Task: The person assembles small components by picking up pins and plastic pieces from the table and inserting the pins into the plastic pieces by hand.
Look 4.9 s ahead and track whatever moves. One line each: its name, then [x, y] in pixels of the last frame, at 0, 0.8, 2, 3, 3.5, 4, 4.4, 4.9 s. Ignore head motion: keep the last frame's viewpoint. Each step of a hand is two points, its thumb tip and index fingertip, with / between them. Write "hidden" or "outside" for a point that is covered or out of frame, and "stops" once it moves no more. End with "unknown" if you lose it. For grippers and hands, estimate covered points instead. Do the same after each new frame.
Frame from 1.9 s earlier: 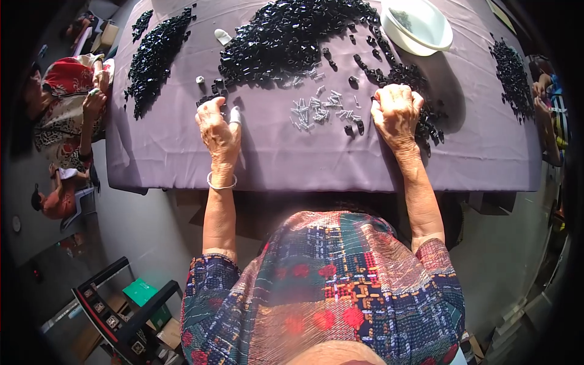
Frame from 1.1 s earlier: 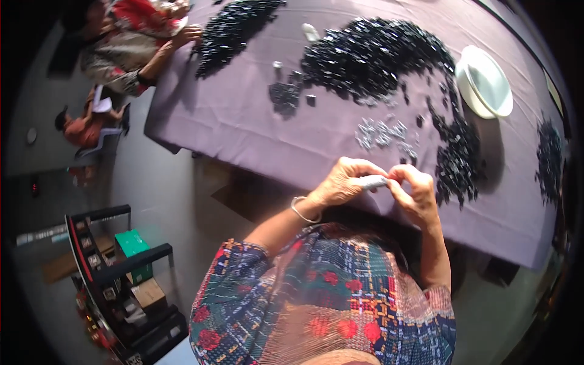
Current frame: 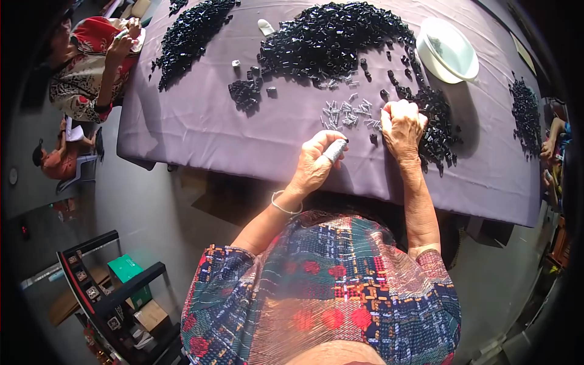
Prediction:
black plastic cap: [384, 95] [384, 95] [384, 95] [383, 99] [384, 124] [375, 140] [372, 142] [370, 145]
right hand: [385, 112]/[388, 112] [361, 146]/[361, 141] [358, 154]/[357, 145] [382, 103]/[385, 96] [383, 122]/[386, 118] [377, 144]/[377, 133] [373, 147]/[371, 137] [367, 150]/[366, 142]

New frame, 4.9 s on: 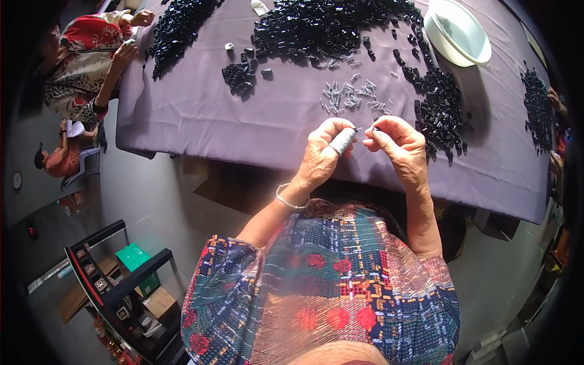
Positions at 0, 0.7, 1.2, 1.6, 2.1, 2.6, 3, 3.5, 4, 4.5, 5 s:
black plastic cap: [375, 129] [371, 128] [365, 133] [363, 134] [362, 135] [361, 135] [364, 137] [368, 147] hidden hidden hidden
left hand: [351, 131]/[352, 131] [353, 136]/[355, 130] [356, 137]/[357, 132] [353, 138]/[356, 134] [353, 137]/[356, 135] [356, 139]/[357, 138] [353, 139]/[361, 138] [359, 141]/[363, 147] [355, 140]/[358, 144] [360, 141]/[355, 144] [345, 140]/[343, 143]
right hand: [372, 134]/[371, 125] [374, 132]/[374, 123] [371, 137]/[370, 126] [368, 139]/[369, 129] [368, 138]/[368, 131] [364, 142]/[366, 133] [360, 151]/[367, 129] [365, 151]/[366, 135] [361, 156]/[360, 138] [357, 154]/[361, 145] [345, 151]/[348, 141]

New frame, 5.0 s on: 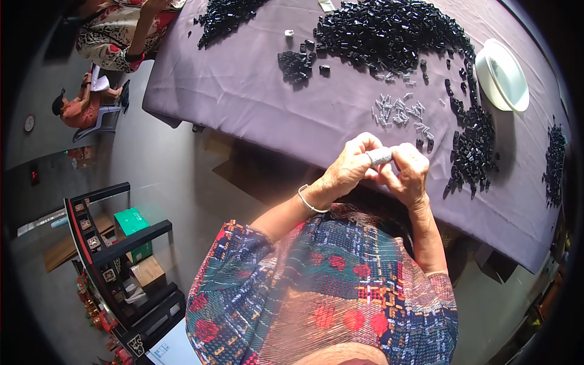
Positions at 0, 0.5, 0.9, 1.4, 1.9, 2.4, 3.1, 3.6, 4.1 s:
small bunch of black plastic pieces: [297, 67] [297, 67] [304, 60] [299, 83] [292, 84] [299, 91] hidden hidden hidden
left hand: [386, 154]/[383, 155] [298, 74]/[303, 61] [308, 47]/[313, 41] [309, 93]/[296, 64] [293, 111]/[262, 59] [309, 89]/[308, 83] [248, 145]/[245, 142] [327, 87]/[318, 58] [388, 107]/[391, 70]
right hand: [383, 164]/[389, 156] [349, 116]/[351, 91] [326, 82]/[323, 65] [336, 100]/[329, 84] [358, 127]/[352, 117] [356, 131]/[349, 120] [357, 131]/[350, 120] [358, 139]/[355, 128] [443, 141]/[444, 131]

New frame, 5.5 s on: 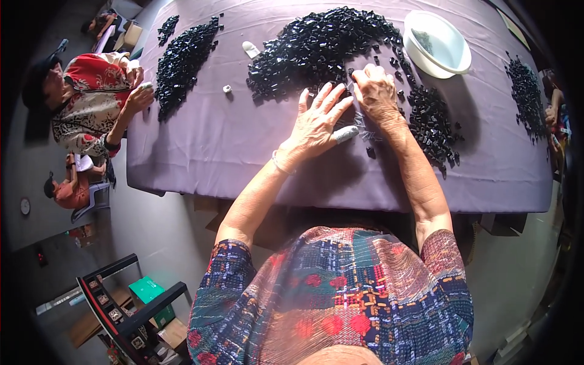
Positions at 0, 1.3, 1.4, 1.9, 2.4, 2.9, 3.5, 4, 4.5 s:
small black plastic insert: hidden [341, 162] [336, 159] [330, 153] [340, 158] [341, 168] stops
left hand: [352, 132]/[349, 100] [336, 170]/[343, 163] [329, 164]/[333, 160] [324, 156]/[329, 153] [333, 161]/[338, 157] [335, 172]/[339, 165] stops
right hand: [355, 84]/[357, 78] [347, 165]/[346, 160] [377, 133]/[374, 128] [380, 106]/[380, 102] [354, 158]/[350, 151] [351, 171]/[348, 165] [349, 173]/[350, 170] [349, 169]/[345, 160] [348, 168]/[347, 163]

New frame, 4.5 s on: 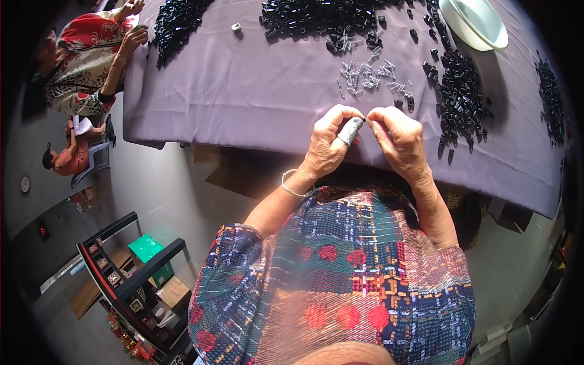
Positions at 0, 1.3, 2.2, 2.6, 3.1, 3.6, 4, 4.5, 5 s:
small black plastic insert: [364, 119] [364, 121] [359, 115] [354, 114] [354, 113] [355, 113] [358, 113] [368, 117] [370, 119]
thin metal pin: [367, 120] hidden [362, 117] [358, 114] [359, 111] [360, 112] [362, 114] [373, 116] hidden
black plastic cap: [398, 104] [398, 104] [398, 104] [398, 104] [398, 101] [398, 110] [387, 117] [384, 117] [375, 117]
left hand: [359, 125]/[361, 119] [358, 125]/[359, 120] [355, 119]/[358, 116] [348, 117]/[352, 113] [346, 115]/[352, 112] [349, 118]/[353, 113] [352, 117]/[354, 111] [362, 122]/[364, 117] [363, 123]/[366, 118]
right hand: [372, 121]/[371, 116] [371, 124]/[371, 120] [365, 118]/[364, 111] [368, 119]/[368, 112] [399, 108]/[402, 96] [395, 118]/[397, 104] [385, 121]/[384, 111] [386, 124]/[388, 110] [381, 125]/[381, 112]

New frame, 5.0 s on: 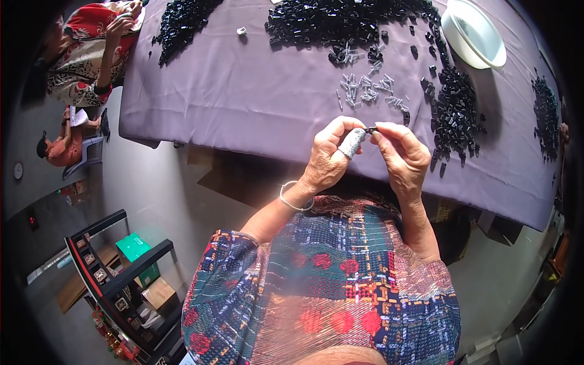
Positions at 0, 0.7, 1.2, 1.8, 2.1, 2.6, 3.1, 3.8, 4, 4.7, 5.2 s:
left hand: [360, 134]/[362, 129] [360, 136]/[362, 131] [359, 134]/[361, 131] [359, 136]/[362, 131] [359, 137]/[361, 132] [360, 134]/[362, 133] [361, 136]/[364, 135] [359, 136]/[367, 138] [364, 137]/[369, 142] [365, 144]/[361, 147] [355, 140]/[356, 143]
right hand: [376, 138]/[378, 125] [374, 136]/[375, 126] [372, 136]/[373, 127] [371, 139]/[373, 126] [372, 137]/[373, 126] [372, 135]/[373, 125] [371, 137]/[372, 127] [371, 149]/[376, 129] [369, 150]/[373, 133] [359, 155]/[372, 147] [361, 154]/[369, 142]

